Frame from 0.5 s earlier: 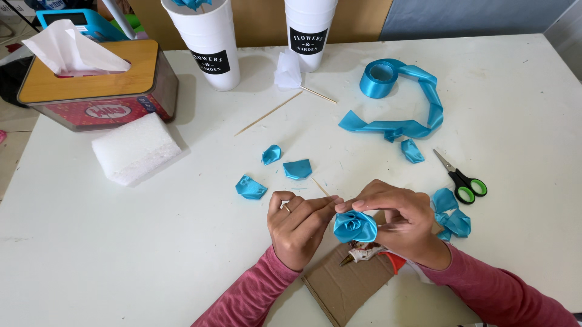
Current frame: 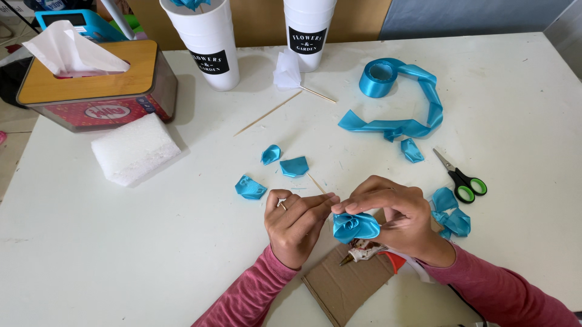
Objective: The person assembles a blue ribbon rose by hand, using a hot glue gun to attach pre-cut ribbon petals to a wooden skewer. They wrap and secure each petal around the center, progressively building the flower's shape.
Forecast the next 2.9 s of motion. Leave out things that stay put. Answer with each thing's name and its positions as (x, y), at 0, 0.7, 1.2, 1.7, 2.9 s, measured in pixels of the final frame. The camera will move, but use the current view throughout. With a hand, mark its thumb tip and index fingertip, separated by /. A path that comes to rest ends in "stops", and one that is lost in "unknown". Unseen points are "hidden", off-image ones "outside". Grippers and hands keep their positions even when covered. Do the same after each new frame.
blue ribbon rose on a wooden skewer: (347, 226) (346, 226) (328, 215) (209, 172) (320, 207)
blue ribbon petal: (369, 227) (370, 226) (376, 191) hidden hidden
small cupped blue ribbon petal: (271, 154) (271, 154) (271, 154) (271, 154) (336, 202)
left hand: (327, 200)/(331, 203) (329, 203)/(335, 205) (321, 199)/(324, 198) (238, 178)/(234, 175) (301, 195)/(307, 193)
right hand: (343, 236)/(349, 208) (346, 232)/(352, 207) (354, 206)/(362, 178) (335, 178)/(323, 161) (333, 205)/(348, 195)

